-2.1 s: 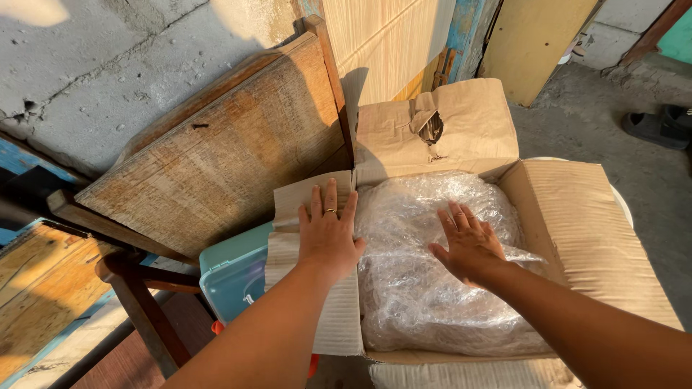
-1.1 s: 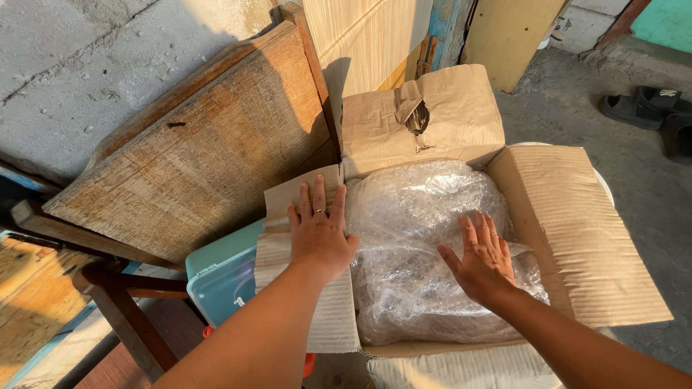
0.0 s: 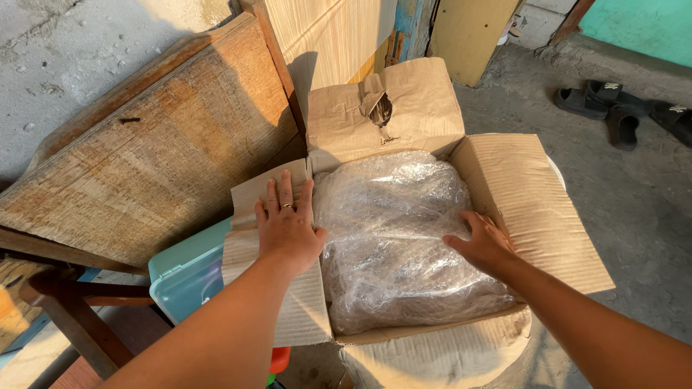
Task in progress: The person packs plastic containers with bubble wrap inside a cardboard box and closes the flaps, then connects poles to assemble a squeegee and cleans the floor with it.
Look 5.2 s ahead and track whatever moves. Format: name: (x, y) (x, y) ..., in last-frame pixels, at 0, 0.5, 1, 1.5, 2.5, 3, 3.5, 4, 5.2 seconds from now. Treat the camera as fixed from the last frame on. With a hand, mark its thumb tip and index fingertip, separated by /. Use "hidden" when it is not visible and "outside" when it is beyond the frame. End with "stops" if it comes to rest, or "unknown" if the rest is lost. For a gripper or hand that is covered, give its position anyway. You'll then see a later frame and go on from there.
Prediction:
blue cardboard box: (405, 232) (398, 242) (410, 241) (403, 237) (410, 238) (411, 233) (406, 237) (405, 238) (419, 243)
left hand: (319, 228)/(306, 180) (295, 216)/(258, 173) (245, 233)/(205, 214) (261, 223)/(214, 205) (260, 187)/(248, 180) (408, 211)/(387, 187) (388, 269)/(387, 232) (395, 272)/(388, 235) (497, 338)/(444, 294)
right hand: (443, 238)/(465, 215) (497, 215)/(503, 197) (604, 216)/(612, 210) (442, 257)/(434, 244) (453, 285)/(442, 236) (446, 267)/(444, 228) (445, 266)/(438, 227) (451, 257)/(444, 217) (543, 288)/(528, 305)

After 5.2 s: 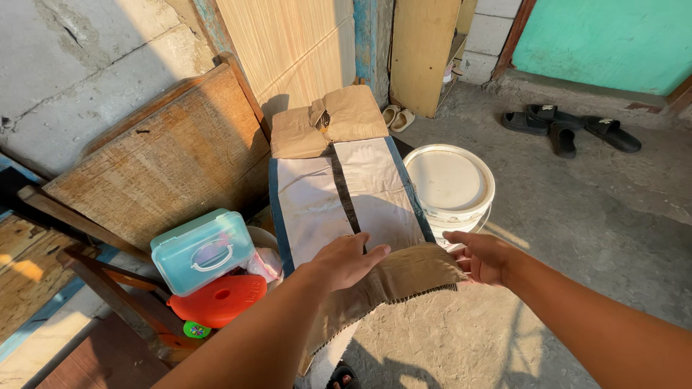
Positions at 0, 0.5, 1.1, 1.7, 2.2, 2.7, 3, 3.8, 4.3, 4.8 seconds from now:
blue cardboard box: (348, 205) (341, 196) (348, 202) (341, 195) (344, 195) (347, 196) (343, 193) (339, 200) (332, 193) (340, 188)
left hand: (387, 248)/(365, 237) (340, 237)/(345, 211) (332, 262)/(331, 232) (351, 233)/(348, 230) (346, 274)/(347, 235) (296, 166)/(280, 158) (272, 120)/(276, 136) (308, 202)/(324, 176) (323, 192)/(320, 172) (451, 146)/(435, 134)
right hand: (442, 234)/(442, 255) (422, 211)/(419, 214) (434, 246)/(435, 264) (399, 246)/(398, 240) (372, 255)/(373, 222) (380, 270)/(377, 230) (382, 267)/(375, 226) (376, 269)/(370, 228) (383, 226)/(388, 202) (514, 191)/(533, 175)

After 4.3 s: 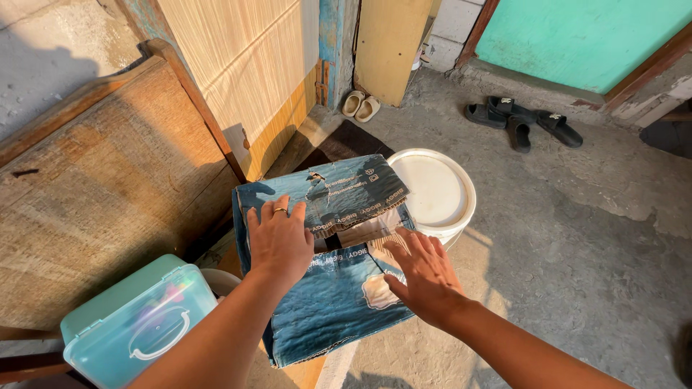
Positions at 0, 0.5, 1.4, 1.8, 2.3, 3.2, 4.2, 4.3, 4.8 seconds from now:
left hand: (306, 232)/(298, 205) (478, 187)/(452, 166) outside outside outside outside unknown
right hand: (386, 277)/(388, 243) (548, 241)/(561, 214) outside outside outside unknown

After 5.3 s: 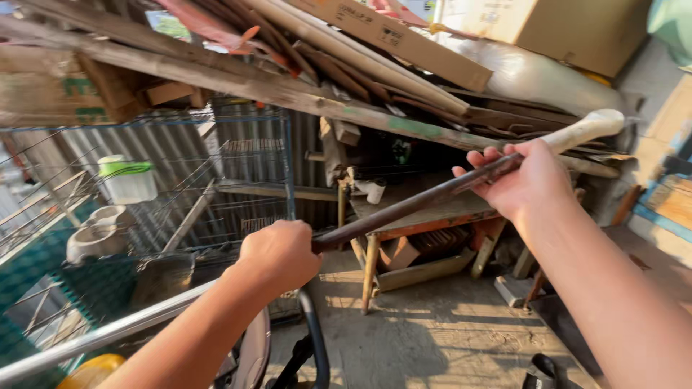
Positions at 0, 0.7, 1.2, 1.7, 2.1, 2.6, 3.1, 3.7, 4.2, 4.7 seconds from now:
long-handled broom with blue head: (324, 241) (476, 214) (584, 230) (572, 223) (584, 223) (579, 196) (563, 190) (498, 205) (534, 188) (513, 185)
left hand: (322, 253)/(309, 246) (508, 197)/(509, 197) (602, 194)/(597, 192) (595, 193)/(594, 188) (566, 197)/(562, 177) (538, 180)/(529, 168) (520, 184)/(508, 173) (507, 182)/(495, 168) (504, 171)/(492, 156) (488, 166)/(476, 152)
right hand: (511, 145)/(505, 146) (528, 184)/(529, 173) (654, 197)/(663, 191) (671, 185)/(657, 181) (654, 198)/(642, 193) (642, 173)/(629, 171) (625, 167)/(615, 167) (567, 170)/(555, 169) (581, 166)/(577, 170) (576, 155)/(561, 152)

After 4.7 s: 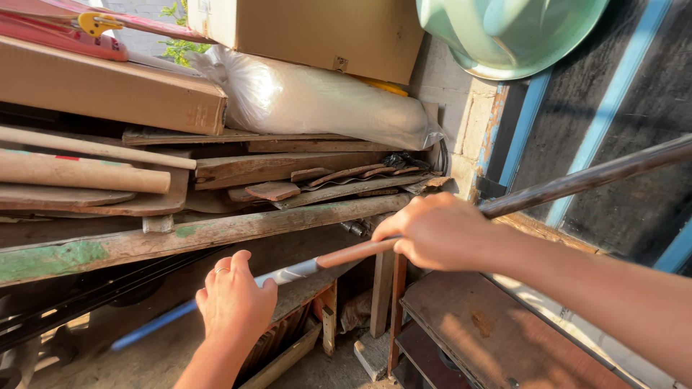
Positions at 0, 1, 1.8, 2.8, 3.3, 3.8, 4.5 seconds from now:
long-handled broom with blue head: (351, 254) (290, 288) (403, 262) outside outside outside (273, 327)
left hand: (269, 282)/(243, 254) (257, 289)/(236, 261) (254, 336)/(229, 303) outside outside (178, 376)/outside (255, 322)/(243, 331)
right hand: (400, 250)/(377, 241) (320, 294)/(310, 286) (438, 272)/(430, 268) outside outside outside (351, 378)/(314, 321)

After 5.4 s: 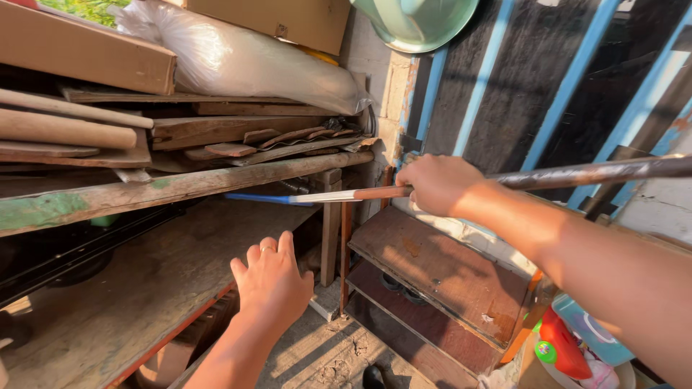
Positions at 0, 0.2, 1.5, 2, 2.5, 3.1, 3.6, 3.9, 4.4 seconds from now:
long-handled broom with blue head: (381, 192) (376, 217) (608, 179) (651, 209) (607, 234) (592, 195) (536, 226) (552, 189) (529, 236)
left hand: (307, 277)/(284, 241) (295, 306)/(277, 278) (448, 260)/(445, 233) (557, 293)/(549, 259) (542, 285)/(537, 257) (590, 212)/(587, 210) (536, 245)/(523, 251) (597, 202)/(579, 212) (529, 253)/(518, 257)
right hand: (414, 199)/(400, 191) (406, 218)/(394, 216) (663, 166)/(652, 173) outside (646, 243)/(649, 250) (686, 185)/(674, 174) (595, 222)/(589, 216) outside (576, 237)/(565, 237)

